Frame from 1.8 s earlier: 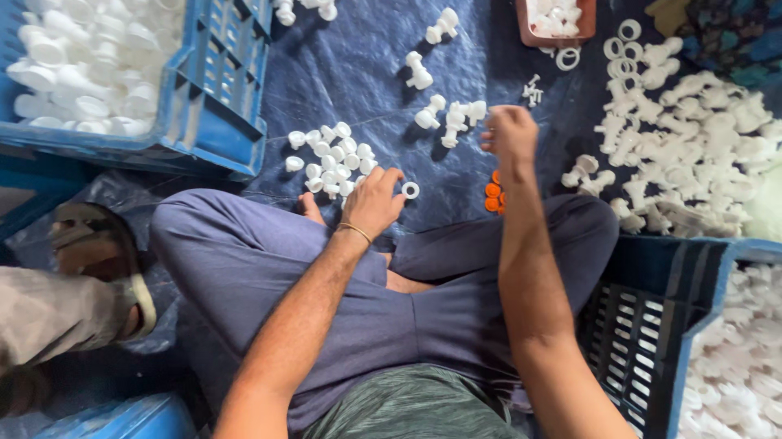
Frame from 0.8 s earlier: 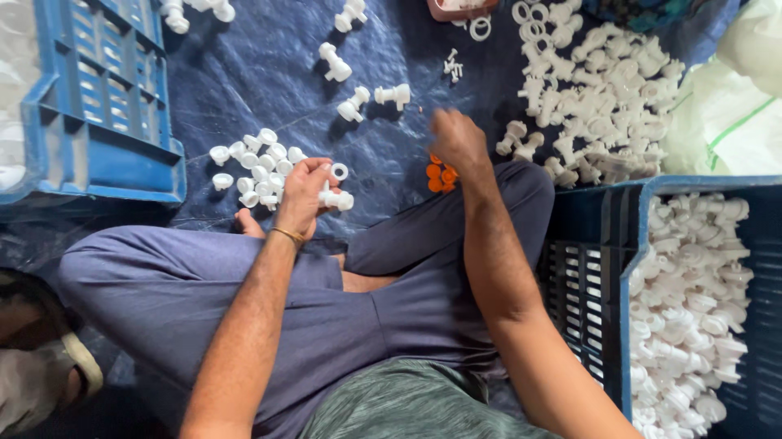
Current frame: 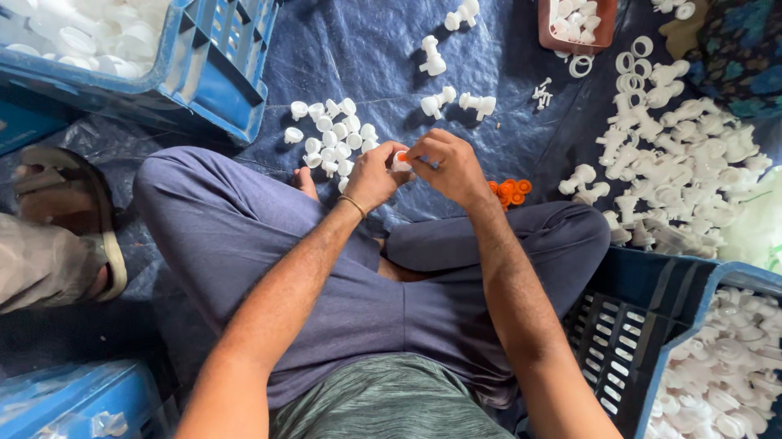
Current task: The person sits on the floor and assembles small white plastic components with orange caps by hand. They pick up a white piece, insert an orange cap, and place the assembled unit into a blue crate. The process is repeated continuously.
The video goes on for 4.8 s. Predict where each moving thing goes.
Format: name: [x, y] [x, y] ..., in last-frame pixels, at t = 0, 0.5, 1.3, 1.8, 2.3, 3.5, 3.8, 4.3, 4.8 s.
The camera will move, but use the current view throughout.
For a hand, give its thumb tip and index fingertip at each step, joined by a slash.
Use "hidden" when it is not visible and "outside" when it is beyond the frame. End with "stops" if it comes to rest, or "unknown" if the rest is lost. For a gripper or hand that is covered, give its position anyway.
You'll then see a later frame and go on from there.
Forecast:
white plastic tap body: [400, 162] [400, 160] [345, 116] [366, 126] [374, 140] [404, 158] [410, 159] [412, 159] [416, 163]
orange cap: [402, 156] [403, 153] [342, 113] [366, 122] [374, 136] hidden hidden hidden hidden
white plastic stem cap: hidden hidden hidden [400, 138] [400, 132] [411, 159] [416, 160] [419, 161] [424, 162]
left hand: [413, 175]/[407, 154] [414, 171]/[412, 145] [360, 123]/[352, 102] [382, 128]/[372, 111] [398, 135]/[395, 139] [414, 164]/[412, 146] [417, 168]/[416, 150] [422, 170]/[420, 150] [428, 172]/[426, 151]
right hand: [413, 163]/[413, 157] [410, 161]/[408, 157] [423, 143]/[413, 132] [403, 139]/[396, 129] [410, 135]/[406, 124] [500, 115]/[513, 101] [633, 54]/[647, 21] [590, 86]/[617, 48] [493, 128]/[506, 102]

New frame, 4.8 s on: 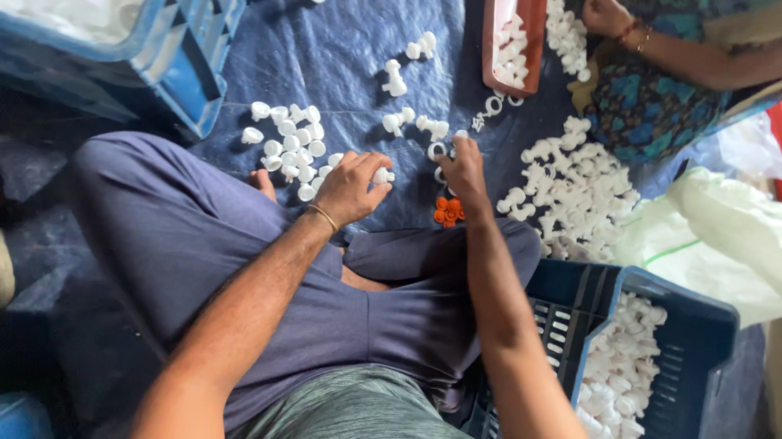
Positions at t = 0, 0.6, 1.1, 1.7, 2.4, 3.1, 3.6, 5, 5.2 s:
white plastic tap body: [433, 127] [433, 127] [433, 127] [433, 127] [433, 127] [433, 127] [433, 127] [340, 125] [371, 145]
white plastic ring: [461, 137] [393, 165] [388, 173] [387, 173] [382, 178] hidden hidden hidden hidden
white plastic ring: [442, 174] [460, 181] stops
left hand: [388, 186]/[387, 167] [386, 180]/[380, 156] [375, 181]/[382, 145] [377, 182]/[381, 135] [375, 187]/[381, 135] [381, 200]/[375, 148] [377, 192]/[393, 150] [349, 131]/[335, 118] [374, 150]/[362, 137]
right hand: [439, 153]/[452, 132] [397, 169]/[390, 155] [386, 187]/[385, 157] [399, 170]/[394, 182] [384, 172]/[377, 175] [385, 175]/[387, 181] [401, 161]/[388, 171] [410, 188]/[417, 173] [443, 215]/[461, 194]

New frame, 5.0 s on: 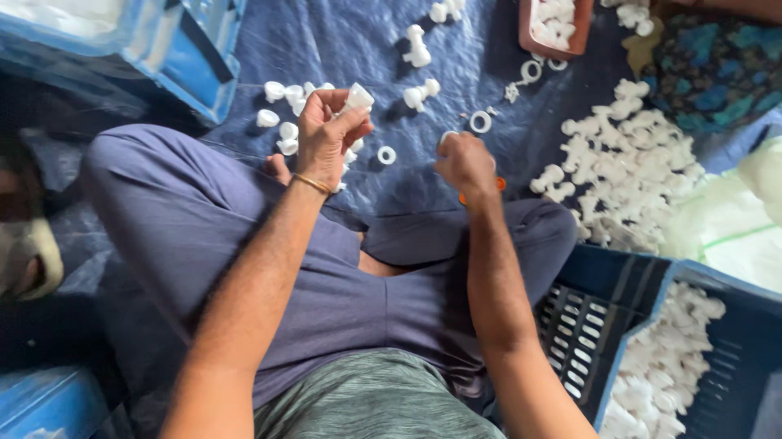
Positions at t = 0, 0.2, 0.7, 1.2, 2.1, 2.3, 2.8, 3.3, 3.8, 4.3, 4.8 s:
white plastic tap body: [356, 102] [390, 122] [391, 130] [396, 153] [400, 154] [401, 156] [397, 149] [398, 149] [396, 149] [320, 89] [358, 121]
orange cap: hidden hidden [451, 156] [410, 145] [405, 146] [406, 147] [406, 143] [405, 146] [404, 147] [318, 84] [357, 119]
white plastic stem cap: hidden hidden hidden hidden hidden hidden hidden [353, 141] [353, 141] [353, 141] [386, 135]
left hand: [364, 109]/[349, 95] [391, 129]/[379, 115] [388, 143]/[395, 118] [397, 157]/[397, 139] [407, 165]/[416, 140] [408, 166]/[419, 141] [408, 162]/[419, 137] [406, 162]/[418, 136] [407, 159]/[417, 135] [317, 78]/[323, 66] [376, 114]/[377, 110]
right hand: [434, 166]/[442, 150] [470, 195]/[490, 172] [447, 163]/[450, 151] [420, 147]/[419, 131] [408, 150]/[410, 146] [408, 154]/[409, 150] [412, 151]/[411, 147] [421, 154]/[413, 148] [427, 149]/[414, 141] [375, 171]/[362, 154] [393, 144]/[389, 135]

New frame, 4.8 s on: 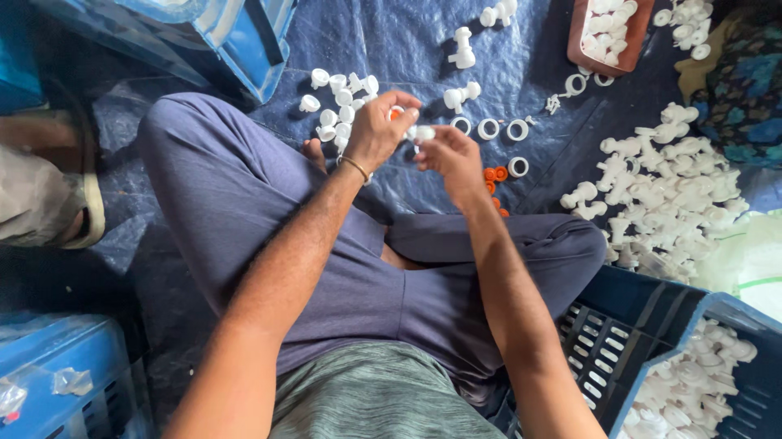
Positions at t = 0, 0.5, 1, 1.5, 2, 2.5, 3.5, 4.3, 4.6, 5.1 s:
white plastic tap body: [396, 117] [408, 132] [424, 139] [426, 130] [430, 139] [433, 154] [428, 161] [430, 159] [428, 158] [429, 168]
orange cap: [396, 115] [407, 130] hidden hidden hidden hidden hidden hidden hidden hidden
white plastic stem cap: [422, 133] [432, 130] [432, 138] [437, 129] [440, 140] hidden hidden hidden hidden hidden
white plastic ring: [489, 128] [489, 128] [489, 128] [486, 130] [440, 140] [441, 153] hidden hidden hidden hidden
left hand: [415, 111]/[416, 108] [428, 130]/[421, 130] [434, 149]/[440, 125] [437, 146]/[436, 118] [428, 148]/[434, 113] [424, 161]/[441, 126] [425, 160]/[431, 127] [430, 171]/[431, 137] [432, 169]/[428, 137] [437, 178]/[425, 165]
right hand: [428, 143]/[424, 134] [438, 139]/[441, 130] [441, 139]/[441, 138] [482, 137]/[486, 110] [441, 153]/[441, 124] [445, 146]/[442, 157] [429, 176]/[432, 154] [442, 148]/[436, 149] stops

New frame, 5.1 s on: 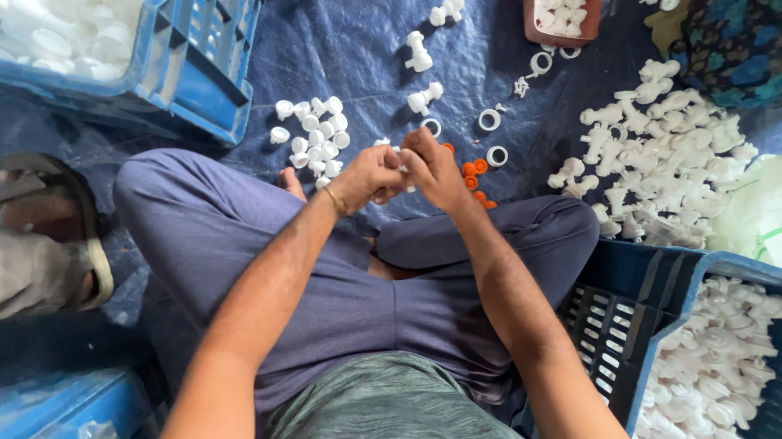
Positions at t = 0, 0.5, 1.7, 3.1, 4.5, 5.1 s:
white plastic tap body: [404, 173] [408, 183] [421, 99] [397, 149] [338, 110] [373, 141]
white plastic tap body: [424, 98] [424, 98] [424, 98] [397, 149] [338, 110] [372, 141]
orange cap: hidden hidden hidden [416, 145] [333, 106] [369, 139]
white plastic stem cap: hidden hidden hidden hidden [346, 195] [394, 130]
left hand: [412, 181]/[399, 171] [404, 185]/[402, 175] [386, 140]/[370, 122] [408, 160]/[402, 138] [321, 98]/[338, 96] [391, 129]/[391, 130]
right hand: [408, 151]/[407, 150] [404, 150]/[399, 156] [423, 112]/[443, 77] [420, 155]/[418, 141] [360, 189]/[346, 182] [403, 133]/[408, 122]

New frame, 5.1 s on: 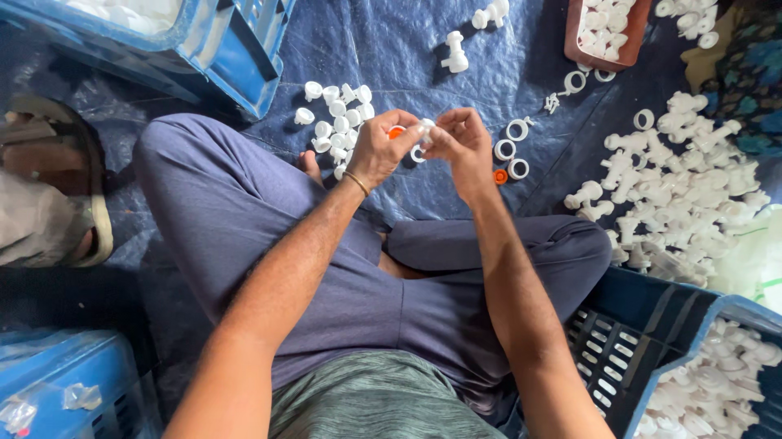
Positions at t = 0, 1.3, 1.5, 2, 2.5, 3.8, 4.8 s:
white plastic tap body: [400, 135] [421, 139] [414, 131] [422, 129] [423, 140] [429, 142] [414, 154]
white plastic tap body: [400, 135] [421, 139] [414, 131] [422, 129] [423, 140] [429, 142] [414, 154]
white plastic ring: [517, 129] [517, 129] [520, 128] [463, 128] [432, 140] [436, 141] [424, 152]
left hand: [422, 126]/[420, 127] [433, 148]/[433, 124] [425, 139]/[424, 119] [428, 143]/[429, 116] [419, 146]/[422, 122] [426, 147]/[423, 130] [422, 160]/[419, 143]
right hand: [432, 132]/[439, 122] [451, 134]/[448, 126] [500, 125]/[515, 113] [460, 140]/[467, 105] [430, 152]/[429, 126] [450, 121]/[440, 146] [428, 127]/[424, 137]

